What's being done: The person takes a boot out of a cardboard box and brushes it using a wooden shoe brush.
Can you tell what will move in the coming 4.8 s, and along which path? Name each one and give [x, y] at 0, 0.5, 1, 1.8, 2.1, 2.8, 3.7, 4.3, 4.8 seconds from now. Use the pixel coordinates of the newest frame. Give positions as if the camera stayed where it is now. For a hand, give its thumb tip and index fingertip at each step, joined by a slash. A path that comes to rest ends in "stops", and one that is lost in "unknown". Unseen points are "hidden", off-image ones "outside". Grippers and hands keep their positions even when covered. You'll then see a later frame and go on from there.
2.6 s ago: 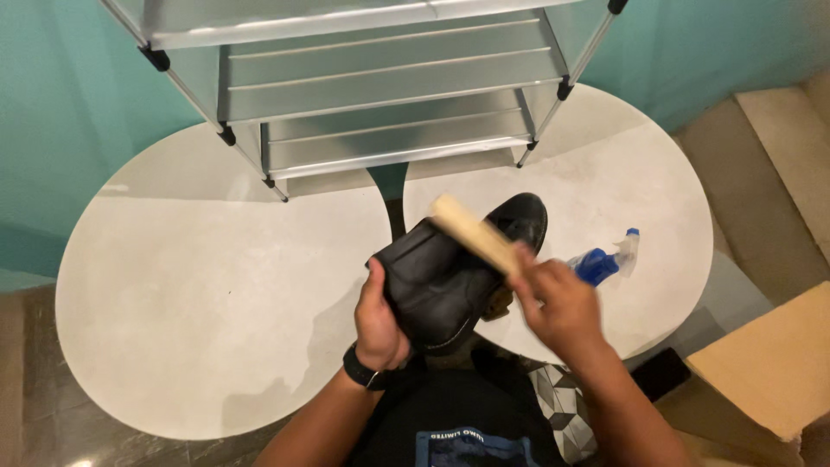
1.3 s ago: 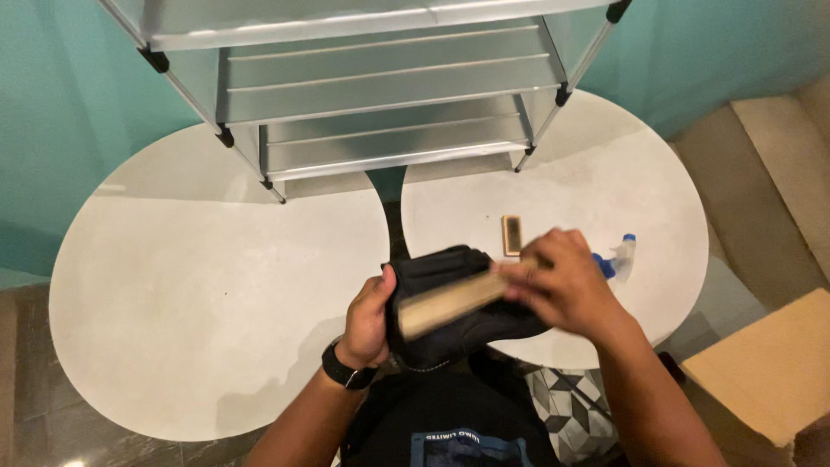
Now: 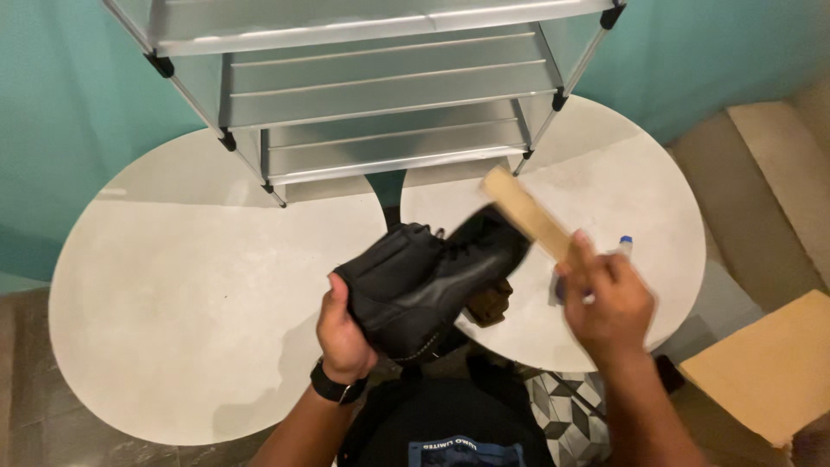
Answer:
black leather boot: [428, 283] [403, 258] [407, 262] [414, 273] [420, 278] [418, 276] [390, 263] [390, 263] [410, 270]
long wooden shoe brush: [536, 222] [468, 280] [458, 306] [550, 228] [574, 206] [570, 212] [448, 291] [484, 240] [516, 261]
left hand: [329, 271]/[388, 251] [305, 287]/[354, 251] [302, 296]/[354, 259] [293, 263]/[350, 240] [290, 266]/[355, 245] [300, 281]/[357, 256] [295, 276]/[344, 248] [307, 288]/[348, 256] [310, 259]/[360, 238]
right hand: [562, 260]/[575, 233] [504, 304]/[507, 306] [501, 313]/[493, 288] [569, 260]/[579, 229] [593, 243]/[599, 215] [590, 259]/[604, 233] [485, 311]/[486, 286] [500, 279]/[505, 253] [524, 290]/[529, 283]

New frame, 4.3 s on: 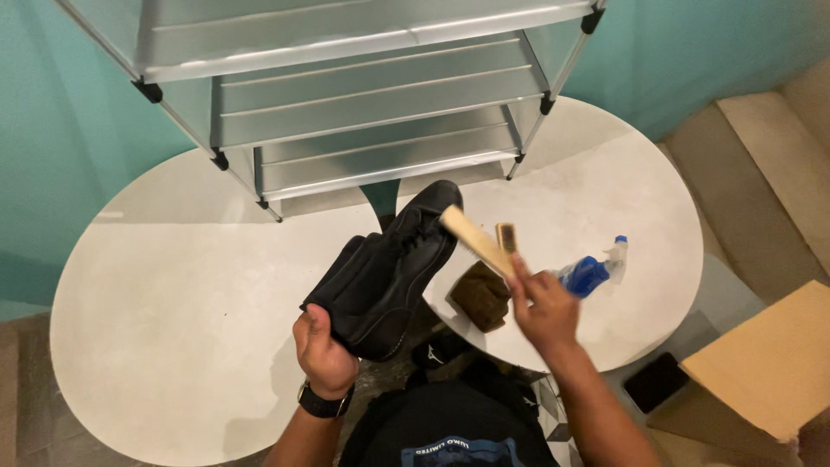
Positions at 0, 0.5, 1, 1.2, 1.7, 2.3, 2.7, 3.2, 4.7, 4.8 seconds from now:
black leather boot: [389, 275] [409, 281] [422, 282] [431, 297] [439, 306] [448, 313] [477, 299] [483, 306] [473, 273] [470, 274]
long wooden shoe brush: [482, 246] [516, 267] [423, 357] [467, 243] [445, 328] [497, 237] [437, 289] [405, 305] [311, 263] [309, 266]
left hand: [306, 305]/[347, 270] [309, 275]/[359, 251] [329, 281]/[380, 263] [337, 287]/[386, 272] [356, 288]/[406, 286] [367, 286]/[414, 283] [421, 310]/[447, 315] [446, 324]/[440, 324] [348, 273]/[344, 275] [356, 264]/[341, 269]
right hand: [501, 286]/[504, 260] [525, 295]/[530, 288] [469, 344]/[467, 319] [486, 289]/[493, 258] [492, 306]/[483, 283] [519, 277]/[532, 245] [471, 340]/[478, 321] [455, 373]/[461, 365] [561, 334]/[527, 259] [557, 336]/[526, 257]

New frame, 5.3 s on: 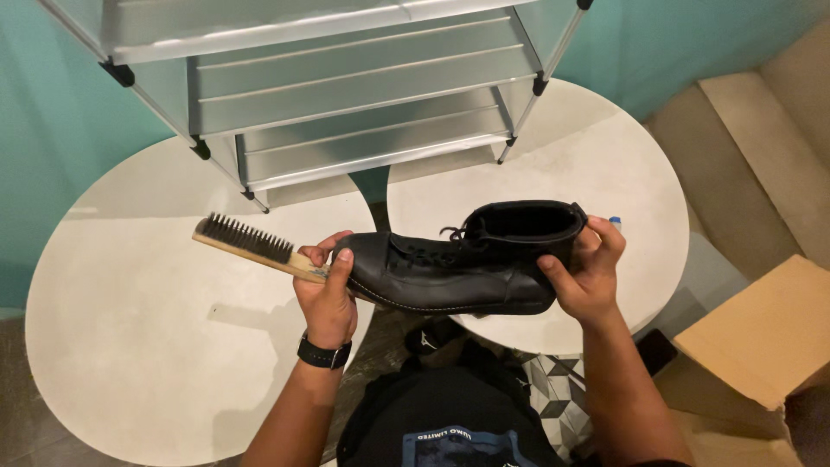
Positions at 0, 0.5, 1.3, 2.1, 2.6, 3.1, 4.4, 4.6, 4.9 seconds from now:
black leather boot: [467, 267] [475, 279] [527, 236] [609, 279] [602, 264] [586, 265] [604, 225] [596, 229] [595, 226]
long wooden shoe brush: [270, 256] [289, 253] [548, 331] [463, 261] [417, 214] [451, 251] [487, 232] [525, 256] [547, 285]
left hand: [347, 255]/[322, 258] [363, 261]/[335, 263] [494, 344]/[504, 314] [451, 280]/[433, 272] [406, 244]/[388, 246] [436, 275]/[419, 269] [477, 257]/[456, 250] [513, 275]/[484, 260] [526, 304]/[496, 277]
right hand: [542, 259]/[588, 218] [556, 255]/[577, 246] [595, 204]/[608, 205] [709, 254]/[721, 244] [703, 250]/[715, 240] [681, 240]/[691, 234] [686, 195]/[694, 193] [680, 199]/[687, 195] [674, 199]/[683, 195]

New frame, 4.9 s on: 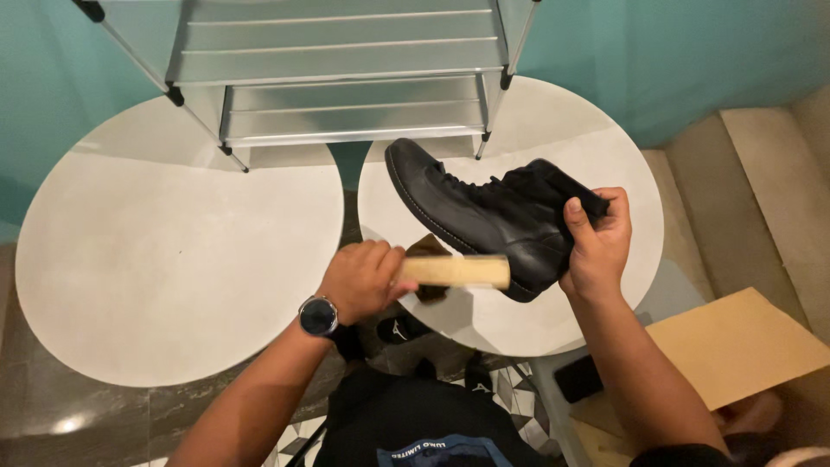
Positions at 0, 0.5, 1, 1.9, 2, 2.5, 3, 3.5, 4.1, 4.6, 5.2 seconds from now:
black leather boot: [498, 221] [499, 227] [498, 239] [510, 263] [511, 264] [523, 276] [532, 281] [520, 280] [498, 266] [465, 254] [435, 228]
long wooden shoe brush: [441, 271] [386, 204] [409, 248] [356, 194] [338, 168] [370, 198] [373, 201] [396, 234] [405, 285] [324, 178] [389, 266]
left hand: [413, 285]/[394, 256] [371, 233]/[353, 231] [386, 263]/[365, 257] [339, 225]/[339, 228] [324, 200]/[324, 216] [343, 225]/[346, 229] [349, 211]/[344, 222] [384, 269]/[369, 243] [367, 278]/[365, 257] [309, 218]/[305, 218] [349, 288]/[338, 259]
right hand: [572, 200]/[589, 200] [564, 209]/[583, 209] [563, 228]/[581, 229] [602, 263]/[621, 257] [609, 265]/[626, 261] [624, 279]/[644, 274] [628, 289]/[650, 285] [612, 284]/[635, 283] [594, 271]/[618, 268] [548, 259]/[573, 259] [514, 230]/[541, 231]

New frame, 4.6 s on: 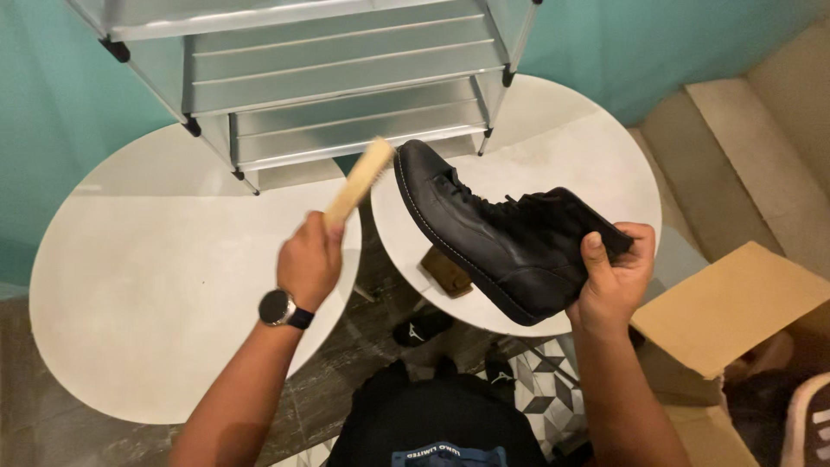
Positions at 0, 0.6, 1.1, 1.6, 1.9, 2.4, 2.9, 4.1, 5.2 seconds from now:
black leather boot: [508, 244] [479, 223] [503, 199] [492, 182] [477, 183] [452, 219] [480, 266] [488, 248] [486, 218]
long wooden shoe brush: [354, 189] [430, 267] [368, 189] [439, 273] [386, 229] [403, 289] [340, 206] [316, 201] [397, 264]
left hand: [347, 231]/[337, 231] [397, 293]/[377, 266] [364, 223]/[352, 221] [413, 272]/[395, 255] [377, 261]/[358, 241] [369, 283]/[356, 259] [319, 221]/[316, 225] [317, 219]/[322, 215] [369, 263]/[351, 242]
right hand: [594, 237]/[612, 234] [561, 214]/[582, 212] [579, 184]/[598, 182] [555, 171]/[573, 174] [535, 179]/[555, 184] [514, 219]/[538, 219] [561, 255]/[586, 256] [588, 240]/[617, 234] [582, 212]/[601, 210]

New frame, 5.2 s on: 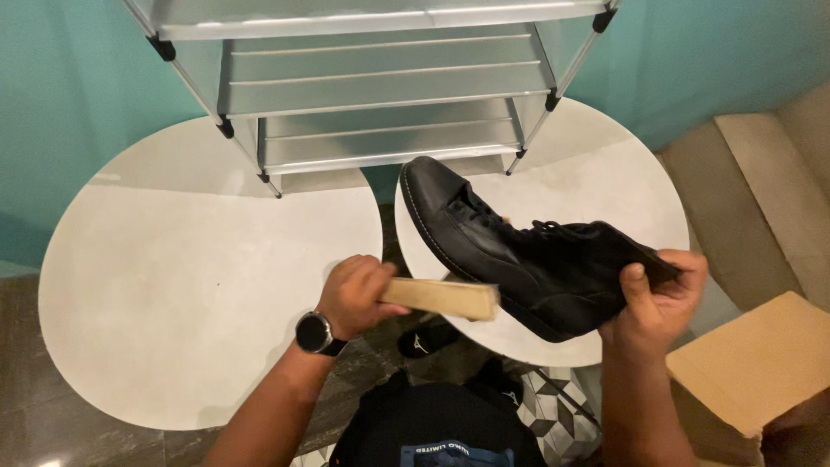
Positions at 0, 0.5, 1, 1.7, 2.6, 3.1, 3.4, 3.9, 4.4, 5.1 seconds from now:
black leather boot: [532, 262] [538, 261] [531, 264] [532, 262] [511, 288] [518, 280] [510, 286] [506, 277] [513, 275] [521, 273]
long wooden shoe brush: [431, 296] [407, 238] [382, 227] [397, 214] [364, 202] [367, 230] [337, 206] [351, 202] [342, 226] [391, 250]
left hand: [403, 294]/[383, 268] [401, 264]/[382, 253] [388, 260]/[367, 241] [387, 244]/[368, 236] [341, 224]/[329, 227] [344, 248]/[325, 237] [328, 234]/[315, 235] [338, 234]/[319, 230] [335, 239]/[320, 235] [377, 268]/[360, 253]
right hand: [640, 271]/[655, 269] [645, 271]/[655, 270] [631, 276]/[646, 276] [624, 272]/[643, 273] [627, 292]/[650, 282] [618, 280]/[642, 273] [618, 285]/[639, 282] [617, 287]/[641, 275] [623, 279]/[647, 272] [630, 279]/[647, 276]

